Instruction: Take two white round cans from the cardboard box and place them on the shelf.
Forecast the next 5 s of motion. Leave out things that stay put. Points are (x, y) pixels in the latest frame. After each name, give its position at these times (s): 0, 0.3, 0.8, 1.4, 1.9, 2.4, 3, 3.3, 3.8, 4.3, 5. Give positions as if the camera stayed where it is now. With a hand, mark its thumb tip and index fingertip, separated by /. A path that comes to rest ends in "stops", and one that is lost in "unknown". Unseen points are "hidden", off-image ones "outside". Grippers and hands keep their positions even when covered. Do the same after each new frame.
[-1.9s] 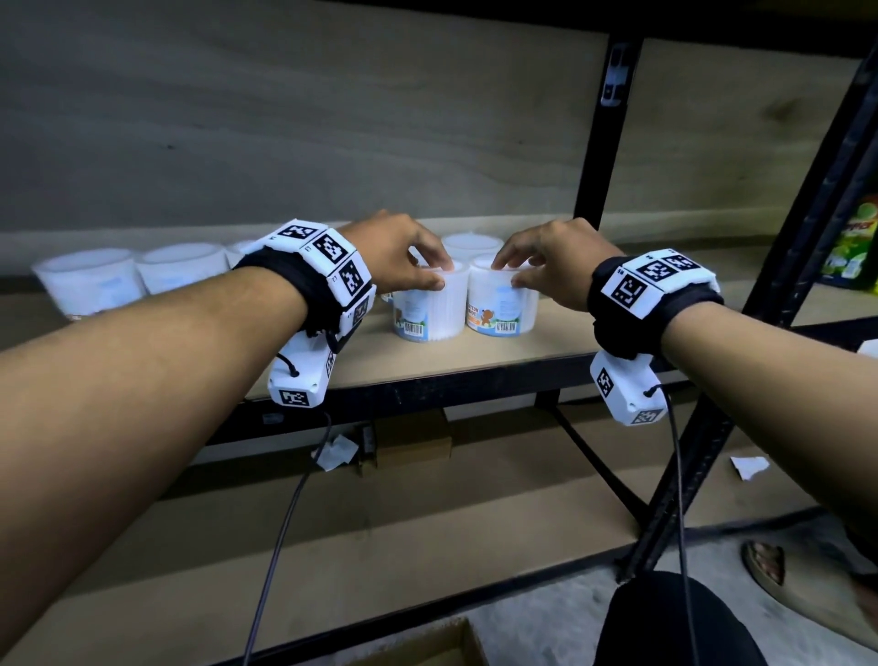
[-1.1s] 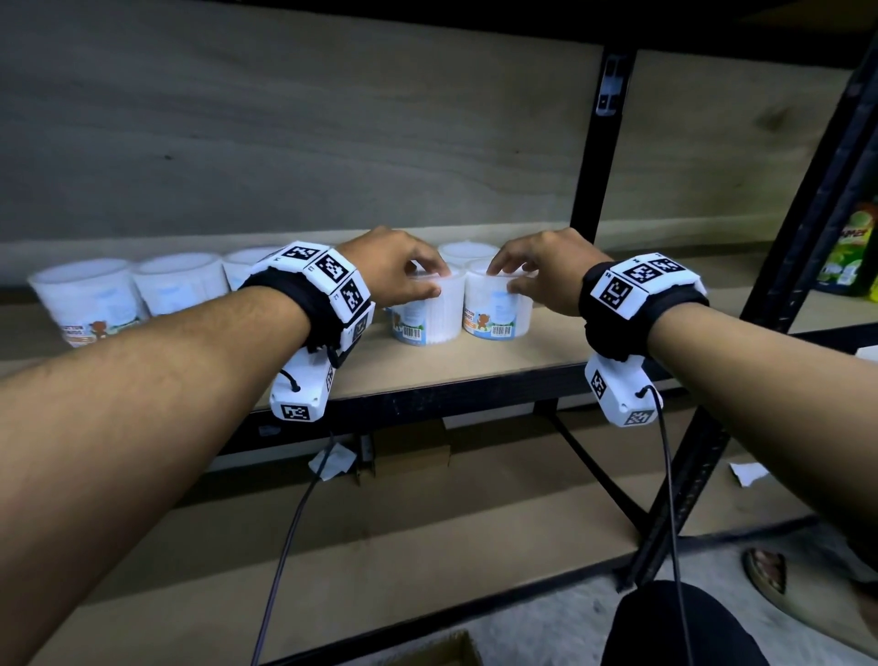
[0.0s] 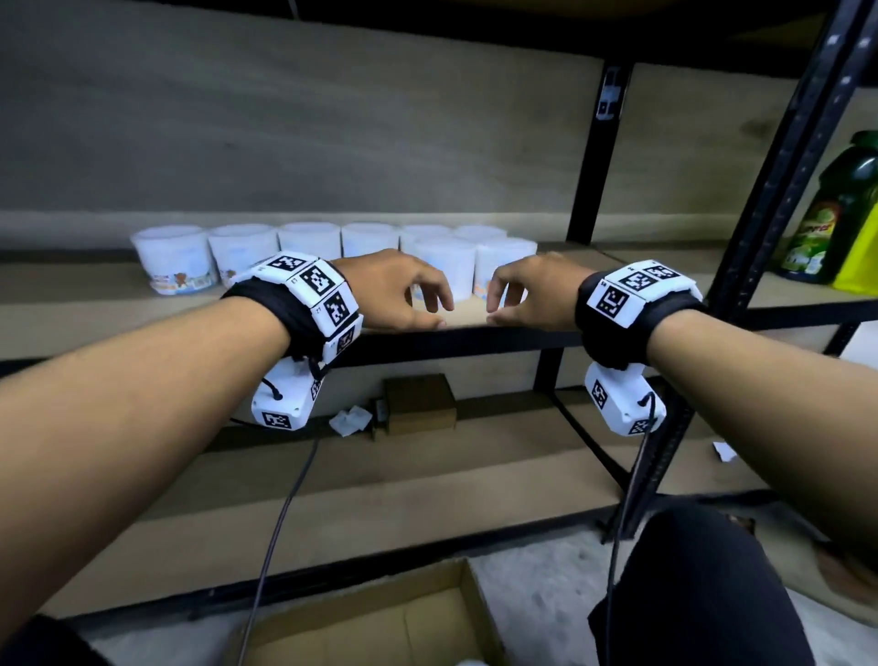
white round cotton bud can: hidden outside outside outside outside outside outside (387, 657) (355, 558) (318, 450) (281, 293)
white round cotton bud can: hidden outside outside outside outside outside outside (438, 646) (420, 548) (408, 438) (371, 281)
left hand: (445, 324)/(451, 310) (429, 406)/(436, 391) (416, 605)/(423, 550) outside/(419, 635) outside outside/(416, 652) outside/(412, 645) outside/(409, 626) (357, 588)/(379, 513) (325, 464)/(360, 389) (301, 284)/(317, 240)
right hand: (488, 321)/(495, 311) (466, 404)/(476, 399) (438, 604)/(431, 537) outside/(449, 651) outside/(458, 659) outside/(449, 626) outside/(439, 631) outside/(434, 603) (422, 582)/(414, 509) (406, 460)/(412, 376) (360, 273)/(384, 208)

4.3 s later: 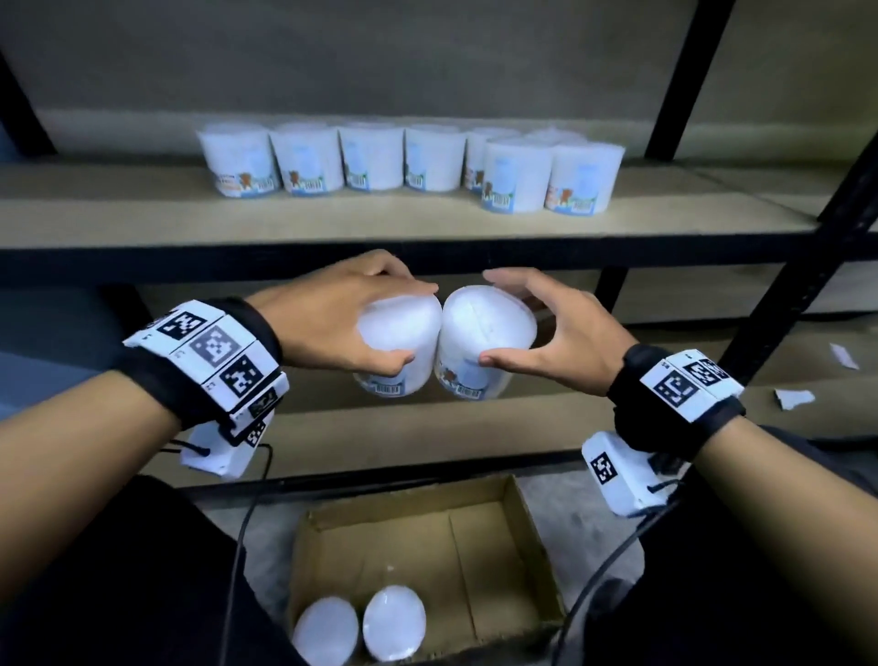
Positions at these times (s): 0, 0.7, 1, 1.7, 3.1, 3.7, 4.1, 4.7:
white round cotton bud can: (398, 342) (360, 180) (360, 172) (364, 186) (373, 172) stops
white round cotton bud can: (483, 339) (453, 171) (446, 167) (445, 186) (443, 173) stops
left hand: (402, 357)/(433, 289) (381, 165)/(391, 123) (379, 150)/(380, 115) (372, 166)/(373, 144) (367, 149)/(372, 138) (365, 162)/(378, 139) (310, 267)/(320, 255) (320, 502)/(324, 451)
right hand: (482, 359)/(487, 278) (443, 155)/(469, 82) (431, 141)/(459, 76) (438, 163)/(443, 149) (450, 153)/(444, 142) (437, 154)/(429, 133) (376, 258)/(377, 241) (360, 519)/(355, 447)

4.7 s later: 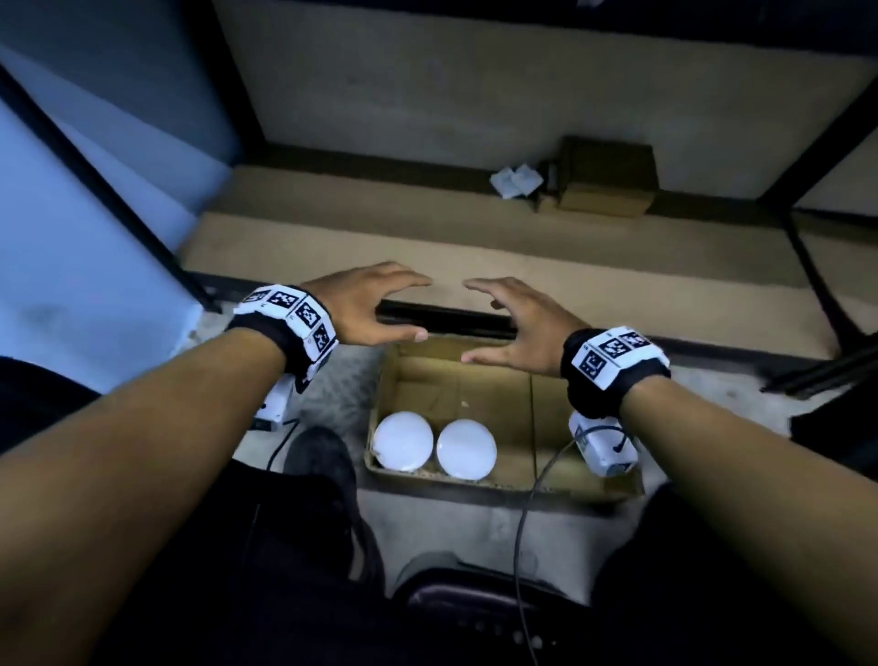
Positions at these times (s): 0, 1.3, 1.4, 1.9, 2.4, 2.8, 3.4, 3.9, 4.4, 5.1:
white round cotton bud can: (402, 441) (414, 438) (418, 433) (424, 406) (425, 406) (429, 386) (435, 281) (458, 91) outside outside
white round cotton bud can: (466, 449) (457, 442) (458, 438) (470, 409) (471, 408) (478, 388) (511, 286) (588, 117) outside outside
left hand: (424, 332)/(430, 281) (412, 472)/(426, 420) (415, 468)/(428, 416) (429, 444)/(431, 375) (424, 442)/(434, 381) (424, 418)/(438, 354) (430, 317)/(452, 234) (452, 151)/(477, 42) outside outside
right hand: (464, 360)/(466, 285) (451, 472)/(458, 415) (453, 469)/(461, 414) (463, 446)/(484, 375) (469, 440)/(476, 383) (476, 420)/(486, 358) (510, 321)/(516, 236) (566, 174)/(586, 40) outside outside

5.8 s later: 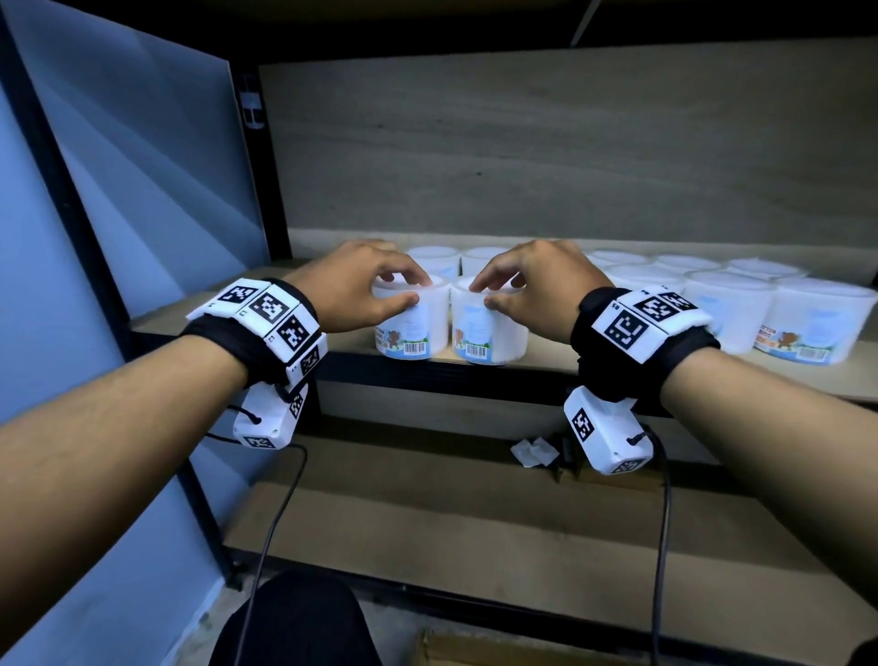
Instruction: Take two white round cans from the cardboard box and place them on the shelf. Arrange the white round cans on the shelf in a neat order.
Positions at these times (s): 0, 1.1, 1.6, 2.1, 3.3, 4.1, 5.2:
white round cotton bud can: (410, 317) (424, 289) (471, 266) stops
white round cotton bud can: (488, 321) (489, 290) (533, 264) stops
left hand: (415, 299)/(428, 286) (418, 285)/(433, 269) (555, 256)/(562, 240) (750, 276)/(752, 257) (754, 304)/(764, 282) (779, 304)/(733, 273) (769, 299)/(739, 278)
right hand: (487, 296)/(473, 291) (486, 279)/(473, 269) (592, 248)/(588, 238) (782, 267)/(781, 248) (793, 296)/(795, 283) (837, 306)/(801, 290) (803, 297)/(799, 285)

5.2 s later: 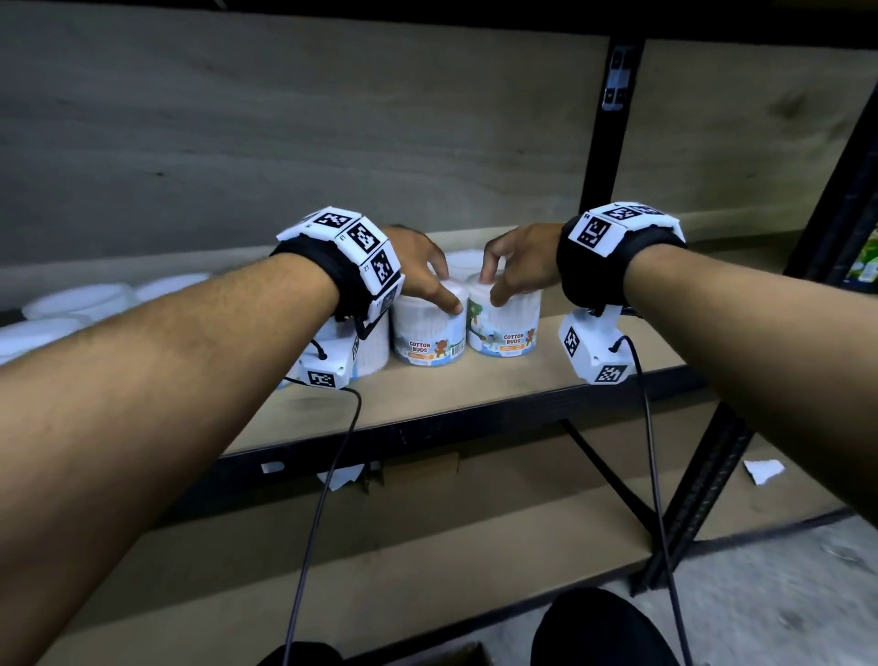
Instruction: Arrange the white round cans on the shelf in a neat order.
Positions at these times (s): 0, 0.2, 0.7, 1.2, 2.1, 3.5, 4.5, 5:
white round cotton bud can: (429, 327) (430, 329) (434, 333) (437, 342) (451, 360) (433, 360) stops
white round cotton bud can: (503, 319) (504, 319) (508, 321) (521, 332) (542, 351) (519, 356) stops
white round cotton bud can: (234, 326) (234, 326) (234, 326) (234, 326) (234, 326) (234, 326) (242, 348) (237, 358)
white round cotton bud can: (370, 349) (370, 349) (370, 349) (370, 349) (370, 349) (370, 349) (358, 336) (360, 344)
left hand: (462, 306)/(445, 280) (469, 300)/(426, 287) (480, 301)/(417, 292) (476, 310)/(421, 300) (497, 321)/(434, 311) (277, 320)/(284, 270) (284, 325)/(290, 285) (284, 332)/(285, 295)
right hand: (490, 298)/(488, 284) (494, 302)/(487, 286) (493, 302)/(489, 286) (498, 317)/(495, 299) (518, 322)/(514, 305) (299, 294)/(310, 266) (300, 318)/(314, 284) (304, 324)/(313, 291)

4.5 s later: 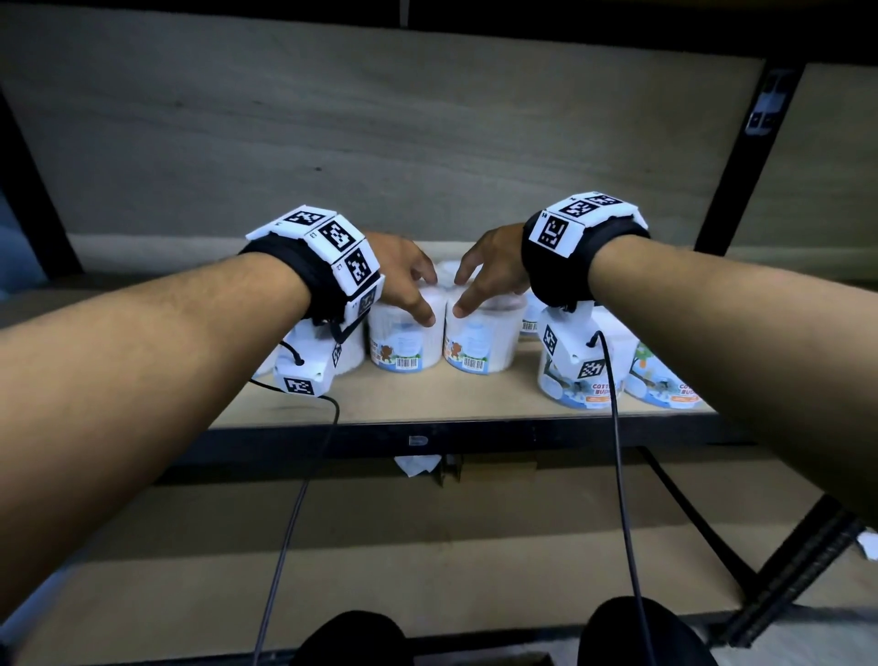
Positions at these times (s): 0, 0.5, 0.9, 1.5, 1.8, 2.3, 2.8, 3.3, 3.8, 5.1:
white round cotton bud can: (406, 331) (406, 338) (406, 348) (406, 360) stops
white round cotton bud can: (483, 334) (486, 342) (491, 352) (499, 366) stops
left hand: (435, 315)/(435, 279) (438, 321)/(433, 288) (441, 329)/(435, 289) (446, 345)/(441, 299) (412, 349)/(442, 313) (433, 336)/(434, 313) (458, 334)/(410, 321) (420, 335)/(446, 302) (440, 339)/(442, 313) (421, 323)/(413, 285)
right hand: (452, 310)/(457, 281) (457, 316)/(458, 287) (458, 329)/(460, 299) (465, 340)/(466, 305) (454, 345)/(479, 312) (486, 350)/(472, 321) (517, 347)/(476, 324) (473, 343)/(486, 315) (491, 344)/(478, 317) (452, 324)/(453, 291)

